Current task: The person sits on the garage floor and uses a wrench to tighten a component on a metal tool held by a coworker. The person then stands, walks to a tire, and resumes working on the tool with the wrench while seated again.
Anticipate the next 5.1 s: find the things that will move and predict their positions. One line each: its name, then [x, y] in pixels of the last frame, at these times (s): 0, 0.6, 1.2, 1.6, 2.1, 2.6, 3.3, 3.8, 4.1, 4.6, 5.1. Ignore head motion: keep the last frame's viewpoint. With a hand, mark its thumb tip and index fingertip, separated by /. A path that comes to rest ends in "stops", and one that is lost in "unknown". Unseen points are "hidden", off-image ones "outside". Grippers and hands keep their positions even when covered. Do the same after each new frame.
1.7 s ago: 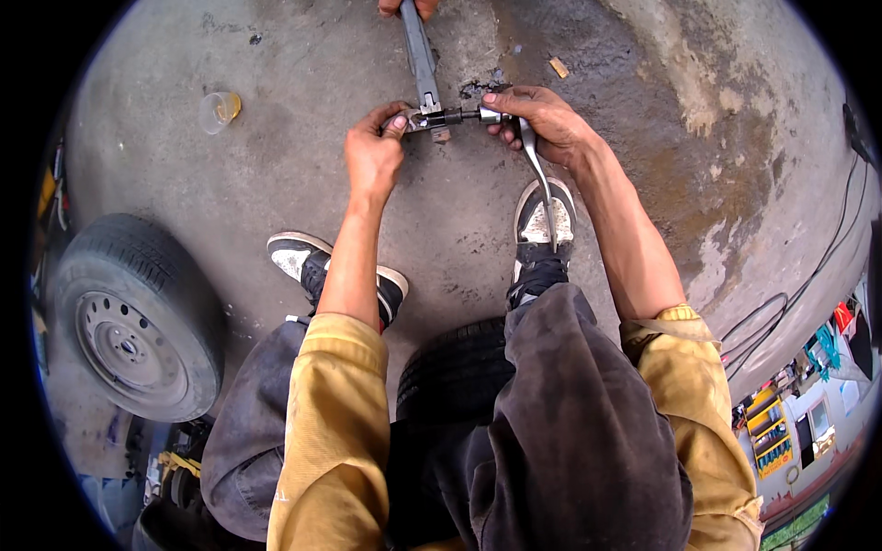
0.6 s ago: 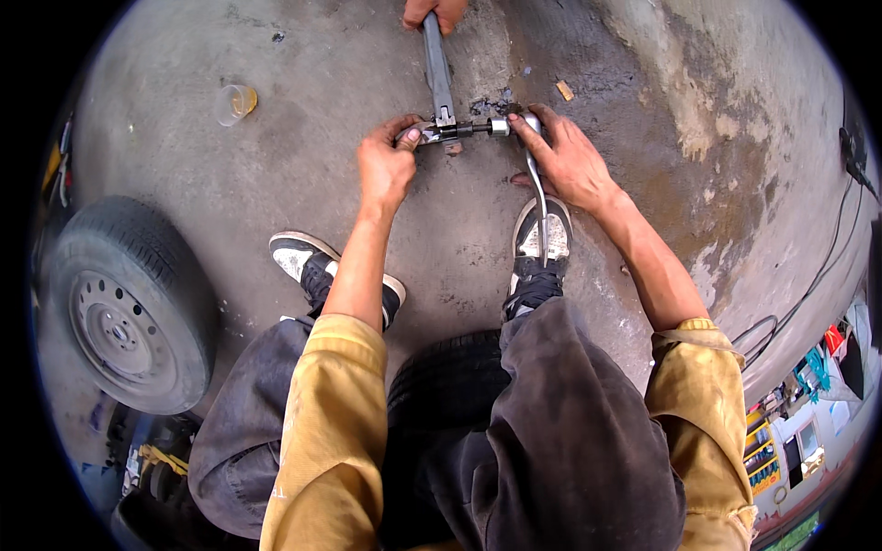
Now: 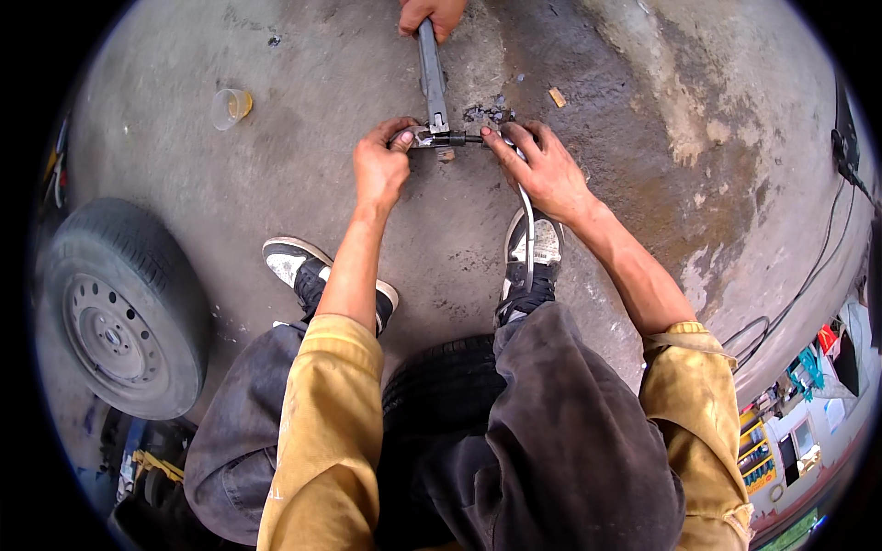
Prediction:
right hand: [511, 163]/[492, 129] [525, 172]/[504, 129] [498, 147]/[492, 130] [494, 152]/[501, 136] [502, 147]/[497, 128] [498, 150]/[498, 127] [496, 148]/[500, 122] [492, 138]/[499, 125] [501, 148]/[498, 136] [504, 147]/[500, 135] [510, 148]/[502, 137]

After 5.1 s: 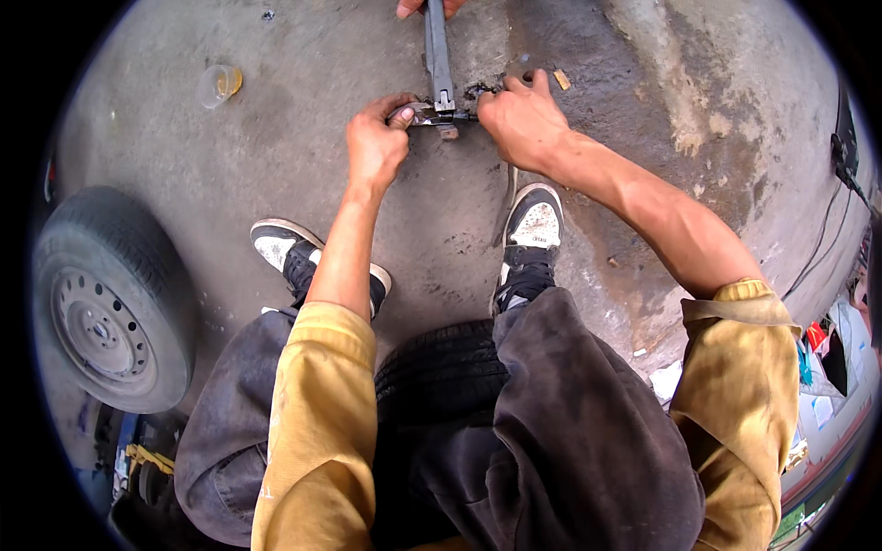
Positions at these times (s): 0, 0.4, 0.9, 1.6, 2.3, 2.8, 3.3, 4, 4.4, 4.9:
chrome ratchet wrench with socket: [513, 176] [510, 167] [512, 167] [509, 176] [515, 167] [518, 168] [553, 167] [530, 162] stops
right hand: [508, 128]/[500, 117] [507, 130]/[499, 120] [499, 130]/[496, 118] [495, 123]/[490, 113] [497, 127]/[495, 110] [503, 138]/[531, 100] [532, 109]/[519, 129] [503, 112]/[502, 106] [500, 108]/[495, 114] [499, 108]/[498, 119]

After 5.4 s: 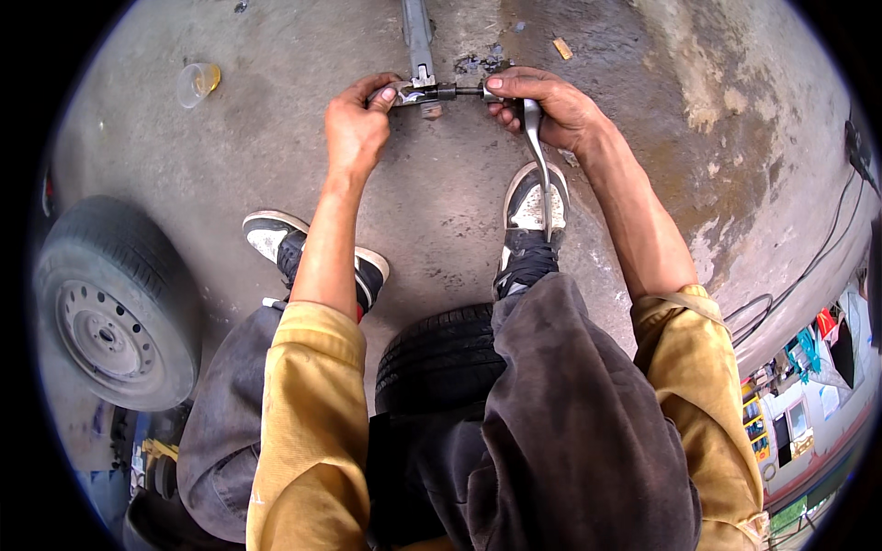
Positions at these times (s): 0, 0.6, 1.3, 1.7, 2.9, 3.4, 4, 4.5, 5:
right hand: [494, 83]/[488, 88] [493, 81]/[491, 76] [495, 82]/[492, 86] [498, 78]/[493, 81] [496, 83]/[496, 93] [534, 115]/[511, 74] [518, 124]/[516, 74] [511, 119]/[495, 82] [506, 107]/[496, 76]

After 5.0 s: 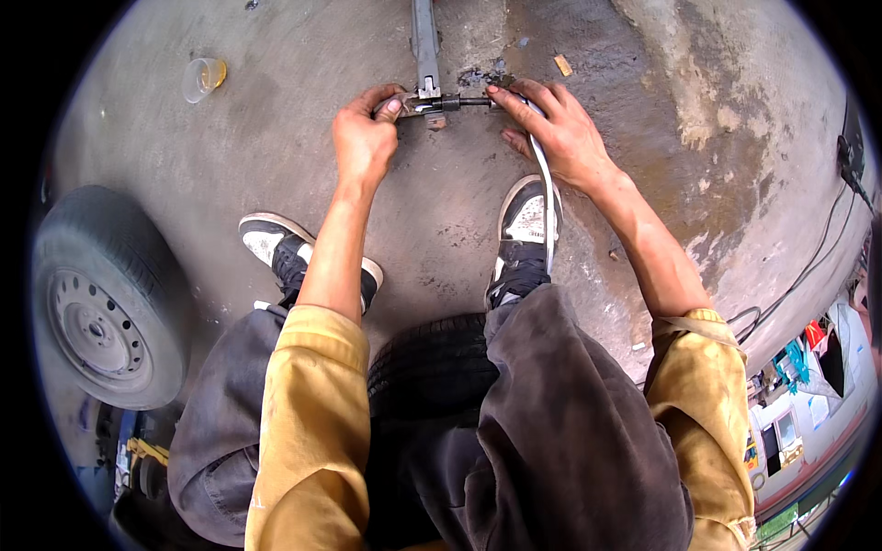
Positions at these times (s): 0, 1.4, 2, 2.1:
chrome ratchet wrench with socket: [542, 160] [548, 153] [578, 85] [571, 67]
right hand: [512, 121]/[504, 91] [507, 136]/[502, 84] [529, 72]/[517, 85] [525, 77]/[517, 86]

